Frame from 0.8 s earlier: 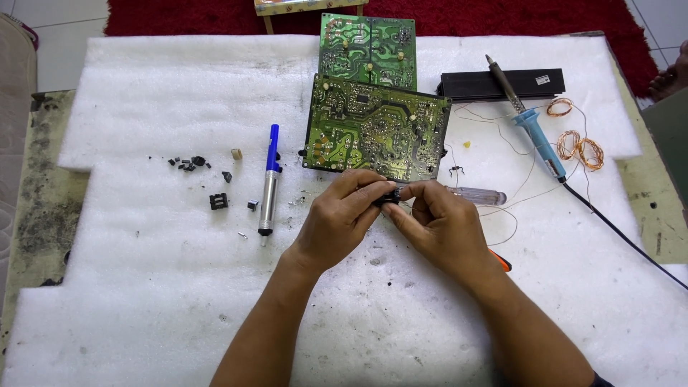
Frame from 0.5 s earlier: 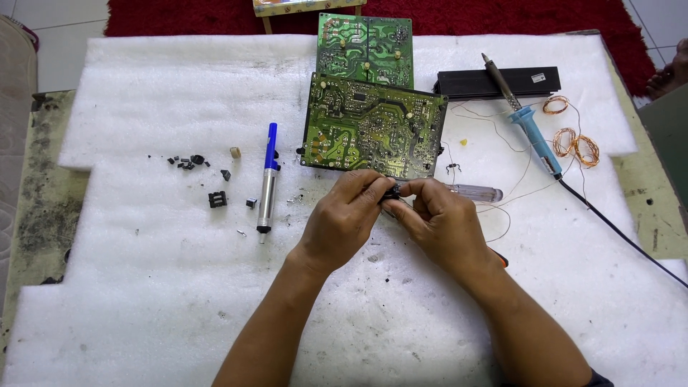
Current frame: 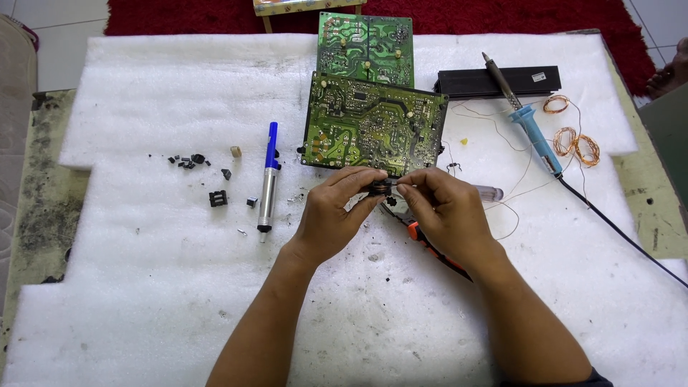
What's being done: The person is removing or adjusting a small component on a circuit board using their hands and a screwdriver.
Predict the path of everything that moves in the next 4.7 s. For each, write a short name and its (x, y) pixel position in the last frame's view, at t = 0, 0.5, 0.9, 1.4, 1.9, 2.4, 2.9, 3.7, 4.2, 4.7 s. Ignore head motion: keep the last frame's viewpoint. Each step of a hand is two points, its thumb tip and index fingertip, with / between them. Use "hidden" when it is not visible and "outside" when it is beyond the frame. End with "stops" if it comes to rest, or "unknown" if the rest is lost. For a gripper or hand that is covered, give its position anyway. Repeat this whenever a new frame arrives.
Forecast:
loose thin copper wire strand: (514, 214) (513, 211) (510, 209) (505, 210) (523, 205) (515, 207) (520, 177) (496, 158) (521, 171) (538, 220)
left hand: (382, 194)/(383, 172) (377, 190)/(383, 174) (377, 200)/(380, 183) (384, 199)/(373, 167) (375, 211)/(379, 187) (382, 197)/(383, 178) (378, 196)/(381, 179) (373, 189)/(377, 172) (388, 198)/(386, 174) (374, 197)/(381, 177)
right hand: (402, 189)/(399, 185) (404, 197)/(401, 197) (401, 203)/(399, 201) (393, 205)/(386, 198) (415, 185)/(410, 184) (414, 184)/(406, 164) (400, 207)/(397, 203) (397, 200)/(395, 201) (425, 181)/(422, 183) (414, 187)/(407, 166)

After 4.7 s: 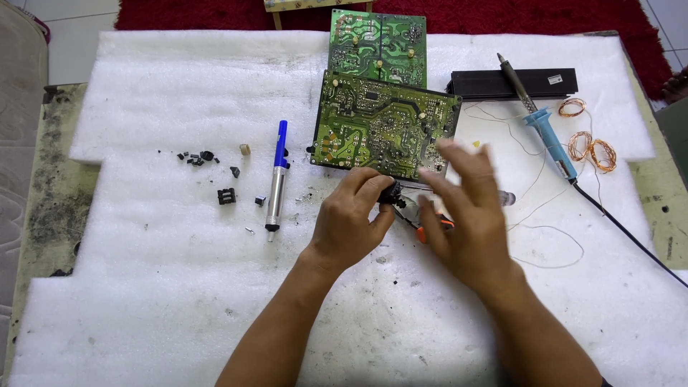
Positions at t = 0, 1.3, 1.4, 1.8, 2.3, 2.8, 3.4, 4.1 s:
loose thin copper wire strand: (554, 229) (535, 248) (535, 247) (525, 240) (534, 244) (543, 253) (543, 257) (549, 259)
left hand: (384, 199)/(392, 180) (389, 199)/(393, 182) (394, 200)/(395, 180) (388, 194)/(386, 180) (398, 204)/(395, 176) (377, 190)/(381, 173) (397, 198)/(398, 176) (387, 194)/(386, 176)
right hand: (425, 191)/(420, 170) (416, 209)/(414, 203) (423, 199)/(423, 194) (402, 215)/(393, 214) (433, 184)/(429, 182) (435, 188)/(428, 177) (416, 197)/(414, 189) (427, 192)/(419, 188)

